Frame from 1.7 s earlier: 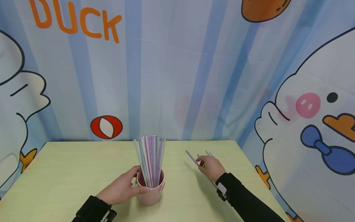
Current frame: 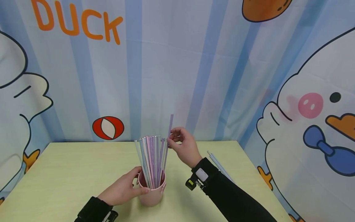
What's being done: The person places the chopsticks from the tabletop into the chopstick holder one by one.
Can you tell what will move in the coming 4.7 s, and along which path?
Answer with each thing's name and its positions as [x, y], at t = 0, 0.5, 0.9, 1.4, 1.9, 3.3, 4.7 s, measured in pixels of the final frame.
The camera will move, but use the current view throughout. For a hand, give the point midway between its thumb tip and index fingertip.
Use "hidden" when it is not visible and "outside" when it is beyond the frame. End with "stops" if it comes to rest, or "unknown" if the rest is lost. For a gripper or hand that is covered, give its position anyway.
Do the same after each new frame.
purple chopstick: [168, 147] [165, 155] [164, 159] [163, 162] hidden hidden hidden
purple chopstick: [202, 159] [202, 159] [202, 159] [202, 159] [202, 159] [216, 172] [204, 176]
right hand: [170, 135] [168, 144] [166, 150] [164, 156] [175, 157] [208, 166] [196, 166]

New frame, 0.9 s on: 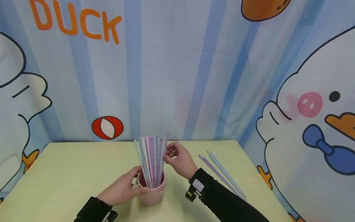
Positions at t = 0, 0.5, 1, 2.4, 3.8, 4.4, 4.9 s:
purple chopstick: [220, 176] [220, 176] [220, 176] [216, 172] [204, 176] [192, 164] [182, 146]
right hand: [165, 150] [164, 156] [174, 157] [207, 165] [195, 165] [186, 149] [181, 135]

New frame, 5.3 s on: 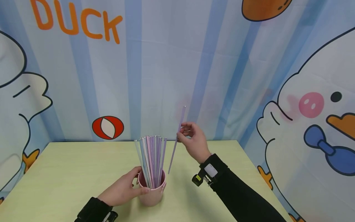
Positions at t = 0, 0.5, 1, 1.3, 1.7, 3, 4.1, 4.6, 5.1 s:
purple chopstick: [176, 140] [169, 146] [166, 155] [165, 159] [164, 162] hidden hidden hidden hidden
purple chopstick: [224, 177] [224, 177] [224, 177] [224, 177] [224, 177] [224, 177] [217, 175] [214, 179] [201, 176]
right hand: [179, 129] [172, 135] [168, 146] [167, 152] [166, 157] [207, 160] [207, 166] [200, 167] [190, 159]

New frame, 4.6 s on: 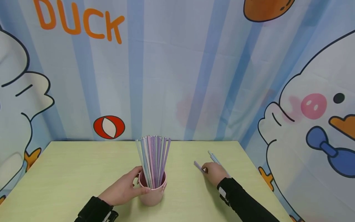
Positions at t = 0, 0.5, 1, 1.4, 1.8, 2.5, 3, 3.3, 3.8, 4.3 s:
purple chopstick: [215, 180] [201, 177] [191, 165] [183, 149] [179, 139] [170, 151] [166, 158] [166, 161] stops
right hand: [201, 167] [191, 159] [187, 146] [186, 131] [183, 124] [173, 136] [169, 146] [168, 151] [168, 154] [183, 155]

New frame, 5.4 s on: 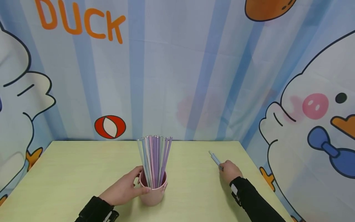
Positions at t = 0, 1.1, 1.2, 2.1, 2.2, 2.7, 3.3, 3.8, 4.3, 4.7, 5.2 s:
light blue chopstick: [226, 175] [219, 179] [217, 181] [195, 175] [193, 173] [186, 153] [180, 142] [173, 148] [169, 156] [168, 160] [167, 161]
right hand: [216, 166] [207, 169] [205, 169] [187, 157] [186, 154] [186, 136] [184, 127] [177, 134] [172, 145] [169, 152] [170, 155]

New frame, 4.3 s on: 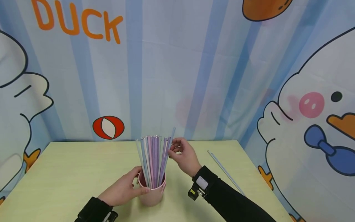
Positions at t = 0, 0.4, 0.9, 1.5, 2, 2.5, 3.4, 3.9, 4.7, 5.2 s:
pale green chopstick: [224, 171] [224, 171] [224, 171] [224, 171] [224, 171] [223, 169] [219, 174] [212, 176] [191, 154] [183, 140]
right hand: [170, 145] [168, 152] [169, 154] [189, 157] [208, 159] [214, 163] [210, 167] [203, 167] [189, 146] [184, 132]

